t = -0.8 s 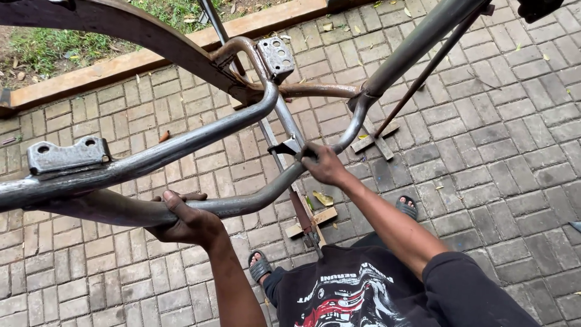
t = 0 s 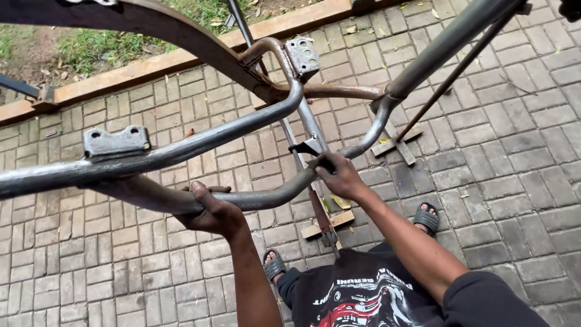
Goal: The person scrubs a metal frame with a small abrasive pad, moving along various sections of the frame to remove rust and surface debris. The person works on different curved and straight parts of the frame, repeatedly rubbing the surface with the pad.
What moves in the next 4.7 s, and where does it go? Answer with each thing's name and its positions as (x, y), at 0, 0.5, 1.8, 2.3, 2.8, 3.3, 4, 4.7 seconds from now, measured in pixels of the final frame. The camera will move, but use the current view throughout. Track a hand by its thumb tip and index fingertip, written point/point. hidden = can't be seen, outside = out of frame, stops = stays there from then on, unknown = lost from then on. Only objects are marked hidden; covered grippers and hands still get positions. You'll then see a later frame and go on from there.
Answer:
small olive-green abrasive pad: (195, 213) (218, 206) (219, 206) (219, 206) (198, 217) (218, 213) (224, 197) (243, 178)
left hand: (193, 184)/(184, 190) (233, 182)/(218, 190) (202, 208)/(193, 213) (220, 208)/(218, 216) (212, 215)/(172, 224) (232, 202)/(175, 208) (233, 175)/(221, 178) (236, 166)/(209, 180)
right hand: (316, 168)/(313, 164) (313, 168)/(314, 159) (253, 218)/(248, 219) (247, 218)/(246, 212) (221, 199)/(215, 198) (236, 209)/(231, 210) (246, 174)/(248, 175) (288, 172)/(284, 179)

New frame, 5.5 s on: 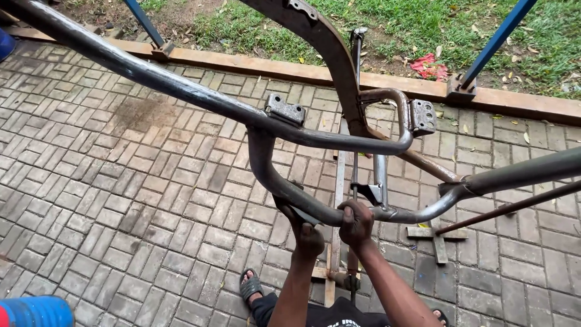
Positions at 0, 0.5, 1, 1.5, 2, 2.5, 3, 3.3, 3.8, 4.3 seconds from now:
small olive-green abrasive pad: (300, 214) (298, 214) (294, 193) (285, 179) (289, 182) (293, 184) (296, 186) hidden hidden hidden
left hand: (301, 221)/(283, 197) (322, 198)/(275, 183) (299, 174)/(292, 171) (286, 168)/(270, 155) (282, 153)/(254, 134) (273, 147)/(249, 122) (294, 165)/(266, 156) (269, 137)/(237, 118) (276, 131)/(256, 120) (283, 156)/(275, 158)

